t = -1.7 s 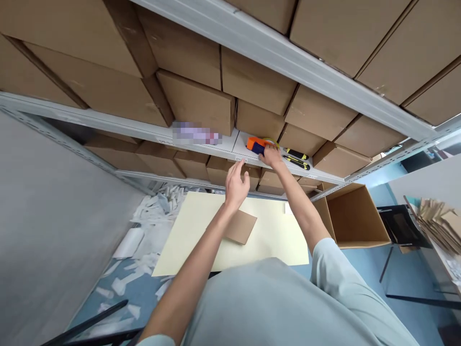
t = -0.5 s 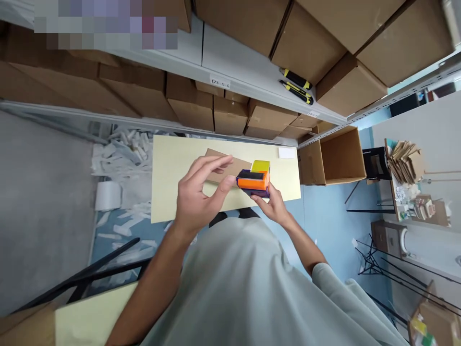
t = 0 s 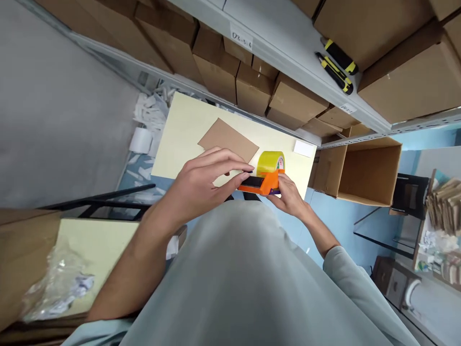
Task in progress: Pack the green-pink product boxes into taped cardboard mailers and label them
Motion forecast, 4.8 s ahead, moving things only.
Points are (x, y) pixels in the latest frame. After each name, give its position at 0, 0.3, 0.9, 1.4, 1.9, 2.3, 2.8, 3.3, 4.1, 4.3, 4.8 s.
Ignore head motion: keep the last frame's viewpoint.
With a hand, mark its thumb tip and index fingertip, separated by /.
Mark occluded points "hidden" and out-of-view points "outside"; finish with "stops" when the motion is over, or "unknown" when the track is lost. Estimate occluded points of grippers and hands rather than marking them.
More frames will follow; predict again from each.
orange and blue tape dispenser: (265, 180) (266, 185) (275, 182) (274, 172) (273, 175) (257, 180) (265, 183) (251, 183) (275, 161) (263, 167) (254, 177)
small brown cardboard mailer: (228, 142) (228, 142) (228, 142) (228, 142) (223, 141) (220, 135) (227, 136) (235, 137) (246, 144) (246, 153) (232, 158)
left hand: (249, 175)/(251, 171) (251, 182)/(250, 181) (219, 181)/(220, 182) (226, 162)/(227, 164) (232, 157)/(227, 157) (224, 151)/(216, 144) unknown
right hand: (261, 194)/(262, 186) (265, 200)/(265, 192) (275, 192)/(281, 189) (273, 180)/(276, 175) (271, 183)/(275, 180) (254, 188)/(259, 185) (265, 190)/(266, 188) (249, 192)/(251, 188) (272, 168)/(275, 164) (264, 174)/(264, 172) (250, 185)/(250, 184)

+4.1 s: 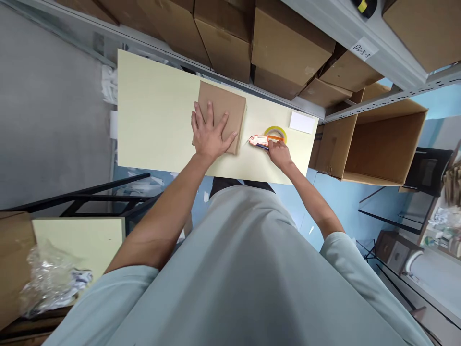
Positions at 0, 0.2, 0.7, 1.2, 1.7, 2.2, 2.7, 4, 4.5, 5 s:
orange and blue tape dispenser: (268, 140) (253, 149) (244, 161) (286, 163) (252, 159) (251, 175) (272, 145) outside hidden hidden
small brown cardboard mailer: (220, 118) (221, 131) (205, 138) (210, 138) (202, 138) (202, 132) (212, 138) (202, 152) (215, 141) (217, 144)
left hand: (240, 136)/(230, 114) (236, 151)/(233, 131) (246, 137)/(231, 115) (241, 151)/(239, 126) (235, 156)/(233, 140) (226, 147)/(203, 123) (228, 158)/(217, 130) outside (220, 155)/(209, 136) (234, 160)/(227, 144)
right hand: (264, 150)/(269, 145) (256, 157)/(256, 154) (240, 171)/(240, 169) (282, 172)/(287, 167) (251, 170)/(254, 163) (252, 185)/(253, 179) (267, 152)/(272, 148) outside (262, 124)/(262, 125) (240, 153)/(243, 152)

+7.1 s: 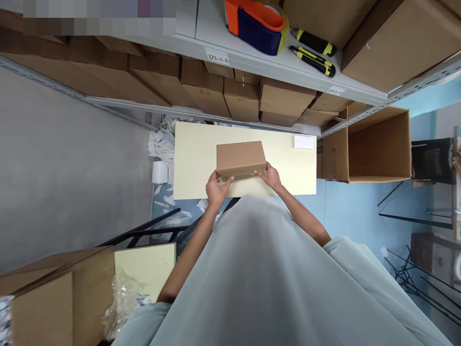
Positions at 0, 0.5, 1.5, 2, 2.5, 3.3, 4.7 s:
small brown cardboard mailer: (241, 160) (240, 165) (256, 168) (252, 166) stops
white shipping label: (303, 141) (303, 141) (303, 141) (303, 141) (302, 141) (290, 138) (275, 158)
left hand: (232, 177)/(220, 169) (230, 165)/(220, 167) (241, 159)/(238, 160) (286, 147)/(284, 140) (292, 151)/(289, 146) unknown
right hand: (254, 171)/(260, 163) (258, 160)/(260, 164) (272, 160)/(273, 167) (307, 148)/(309, 147) (307, 147)/(306, 149) (298, 147)/(293, 137) (271, 158)/(268, 161)

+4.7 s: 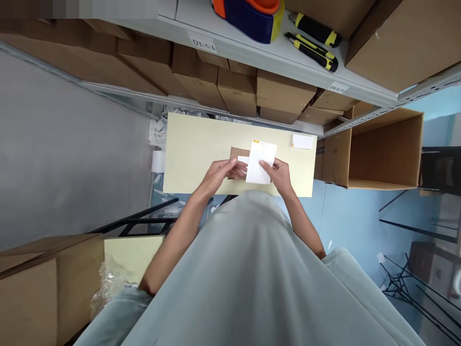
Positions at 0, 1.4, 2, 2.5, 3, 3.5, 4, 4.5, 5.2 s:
small brown cardboard mailer: (243, 161) (250, 166) stops
white shipping label: (261, 162) (211, 182) (191, 169) (191, 160) (199, 163) (217, 158) (245, 166) (278, 164) (253, 188)
white label backing paper: hidden hidden (143, 150) outside outside hidden hidden hidden hidden
left hand: (238, 156)/(244, 167) (207, 184)/(207, 185) (175, 169)/(176, 172) (34, 114)/(40, 129) unknown
right hand: (258, 161)/(257, 163) (222, 165)/(235, 159) (208, 169)/(212, 172) (199, 165)/(214, 171) (210, 170)/(218, 175) (220, 183)/(219, 187) (254, 173)/(257, 172) (284, 165)/(283, 170) (261, 189)/(261, 192)

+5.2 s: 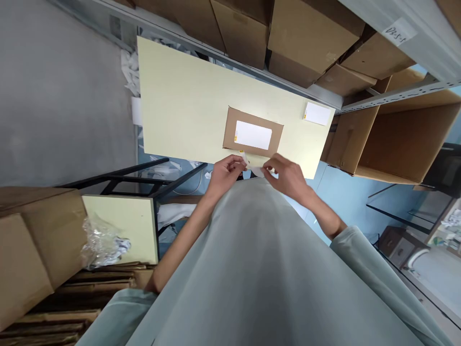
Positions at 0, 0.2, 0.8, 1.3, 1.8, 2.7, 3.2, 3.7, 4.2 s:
small brown cardboard mailer: (253, 135) (253, 135) (253, 135) (253, 135) (253, 135) (253, 135) (253, 135) (252, 139) (245, 143)
white shipping label: (254, 165) (253, 144) (252, 134) (252, 135) (252, 135) (253, 137) (253, 137) (253, 136) hidden
left hand: (249, 163)/(245, 163) (246, 152)/(243, 158) (246, 140)/(245, 147) (247, 141)/(244, 146) (244, 143)/(246, 149) (251, 144)/(257, 126) (245, 146)/(250, 130) (236, 156)/(228, 134) (220, 131)/(221, 130)
right hand: (263, 168)/(262, 171) (263, 142)/(265, 148) (257, 126)/(260, 130) (257, 125)/(258, 128) (258, 126)/(262, 120) (258, 144)/(262, 129) (261, 146)/(264, 131) (261, 160)/(276, 147) (273, 152)/(270, 151)

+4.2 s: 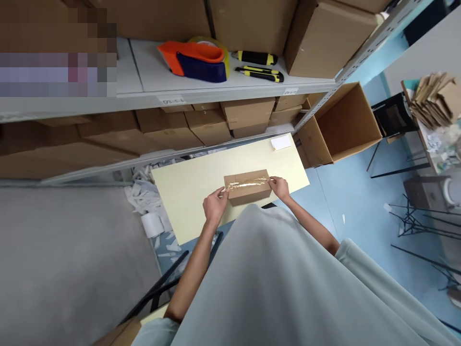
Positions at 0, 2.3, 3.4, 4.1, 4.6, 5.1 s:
small brown cardboard mailer: (248, 186) (315, 148) (294, 162) (307, 157) stops
large open cardboard carton: (341, 126) (341, 126) (341, 126) (351, 119) (364, 139) (350, 146)
right hand: (268, 180)/(267, 181) (326, 149)/(324, 150) unknown

